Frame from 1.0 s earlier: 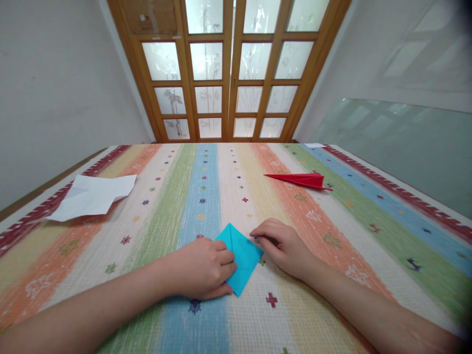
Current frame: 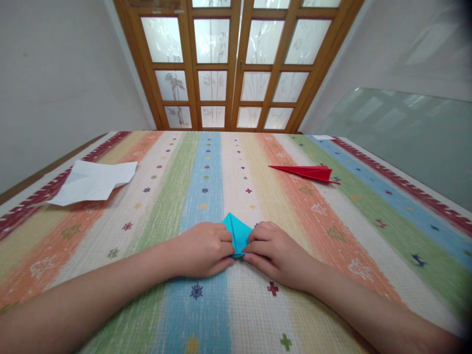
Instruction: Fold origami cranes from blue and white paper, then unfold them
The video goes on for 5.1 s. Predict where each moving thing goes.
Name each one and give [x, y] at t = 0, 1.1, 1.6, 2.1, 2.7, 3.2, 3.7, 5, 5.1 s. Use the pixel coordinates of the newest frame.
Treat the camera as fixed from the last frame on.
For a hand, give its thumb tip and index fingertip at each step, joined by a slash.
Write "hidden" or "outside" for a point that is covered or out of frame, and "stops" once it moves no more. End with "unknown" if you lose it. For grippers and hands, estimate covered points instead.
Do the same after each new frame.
blue origami paper: [237, 237] [235, 235] [235, 238] [237, 239] [237, 241] [237, 249] [238, 241] [244, 230] [244, 231]
right hand: [245, 257]/[244, 257] [254, 259]/[240, 263] [254, 268]/[240, 264] [261, 263]/[256, 269] [259, 242]/[248, 237] [251, 262]/[241, 247] [257, 242]/[243, 227] [265, 227]/[257, 229] [264, 227]/[255, 227]

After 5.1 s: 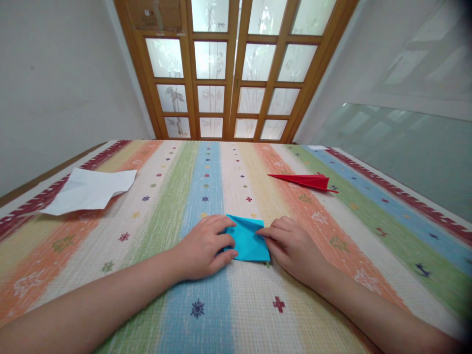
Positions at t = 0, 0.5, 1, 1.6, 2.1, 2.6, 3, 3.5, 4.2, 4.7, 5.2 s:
blue origami paper: [246, 240] [245, 238] [242, 237] [247, 268] [241, 252] [242, 245] [243, 244] [242, 246] [241, 251] [240, 258] [247, 262]
left hand: [236, 254]/[234, 249] [234, 245]/[237, 242] [227, 228]/[231, 227] [240, 255]/[237, 252] [236, 248]/[239, 248] [228, 245]/[236, 235] [226, 245]/[232, 243] [228, 236]/[232, 235] [224, 230]/[227, 224] [225, 234]/[222, 234] [236, 246]/[238, 247]
right hand: [266, 236]/[257, 236] [250, 265]/[251, 243] [244, 265]/[242, 248] [263, 245]/[256, 252] [266, 242]/[257, 242] [268, 240]/[258, 240] [263, 246]/[252, 239] [255, 248]/[249, 232] [257, 242]/[251, 241] [253, 248]/[247, 248] [257, 238]/[256, 244]

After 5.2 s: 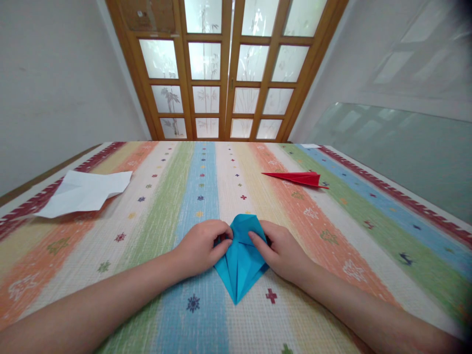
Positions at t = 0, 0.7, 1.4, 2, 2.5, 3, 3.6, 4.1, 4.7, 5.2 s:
left hand: [230, 242]/[232, 243] [232, 249]/[232, 244] [232, 250]/[238, 247] [241, 267]/[236, 251] [240, 266]/[240, 243] [239, 265]/[240, 241] [238, 267]/[240, 243] [238, 266]/[239, 242] [237, 266]/[241, 229] [238, 266]/[239, 229]
right hand: [250, 234]/[249, 239] [263, 220]/[254, 214] [267, 255]/[244, 228] unknown

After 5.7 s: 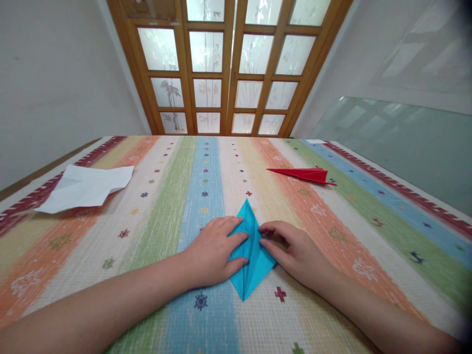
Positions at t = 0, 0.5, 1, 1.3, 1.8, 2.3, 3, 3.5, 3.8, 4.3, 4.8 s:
blue origami paper: [249, 252] [245, 259] [246, 259] [245, 259] [244, 260] [243, 262] [238, 260] [237, 259] [238, 259] [242, 259] [242, 259]
left hand: [245, 264]/[250, 237] [247, 261]/[244, 250] [247, 265]/[247, 249] [244, 263]/[245, 233] [237, 247]/[239, 224] [238, 246]/[242, 224] [236, 237]/[234, 208] [231, 230]/[233, 201] [233, 237]/[243, 229] [237, 247]/[242, 245] [239, 250]/[236, 251]
right hand: [264, 241]/[259, 232] [261, 245]/[253, 236] [259, 246]/[252, 240] [258, 249]/[250, 245] [255, 255]/[248, 250] [254, 268]/[244, 257] [255, 266]/[242, 255] [255, 267]/[242, 255] [255, 265]/[242, 256] [255, 256]/[251, 236] [254, 250]/[256, 244]

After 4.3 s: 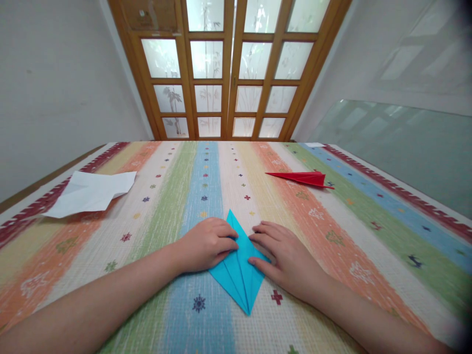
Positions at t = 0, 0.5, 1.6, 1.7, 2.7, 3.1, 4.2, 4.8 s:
blue origami paper: [239, 263] [240, 263] [240, 264] [240, 265] [230, 259] [229, 260] [246, 265] [250, 265]
left hand: [234, 250]/[240, 249] [236, 253]/[233, 254] [239, 265]/[236, 265] [239, 266]/[236, 265] [215, 218]/[212, 218] [227, 237]/[217, 238] [236, 259]/[241, 253] [245, 290]/[245, 244]
right hand: [252, 259]/[248, 240] [251, 254]/[253, 247] [246, 255]/[251, 257] [248, 254]/[253, 257] [257, 297]/[251, 292] [260, 293]/[237, 283] [255, 267]/[247, 256] [256, 247]/[251, 227]

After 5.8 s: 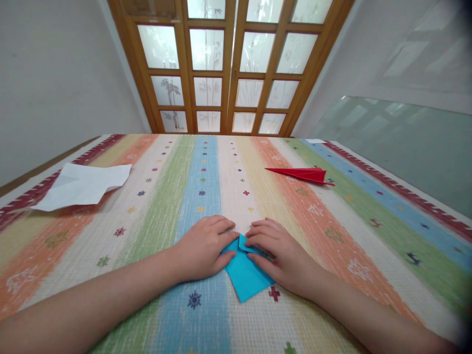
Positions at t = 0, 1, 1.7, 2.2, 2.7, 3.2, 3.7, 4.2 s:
blue origami paper: [246, 268] [243, 269] [249, 269] [241, 268] [241, 256] [239, 256] [243, 256] [245, 255]
left hand: [235, 255]/[241, 238] [234, 252]/[243, 240] [234, 252]/[244, 238] [230, 252]/[246, 246] [227, 254]/[239, 257] [222, 253]/[247, 258] [223, 265]/[241, 275] [239, 275]/[243, 271]
right hand: [251, 255]/[244, 248] [252, 267]/[242, 260] unknown

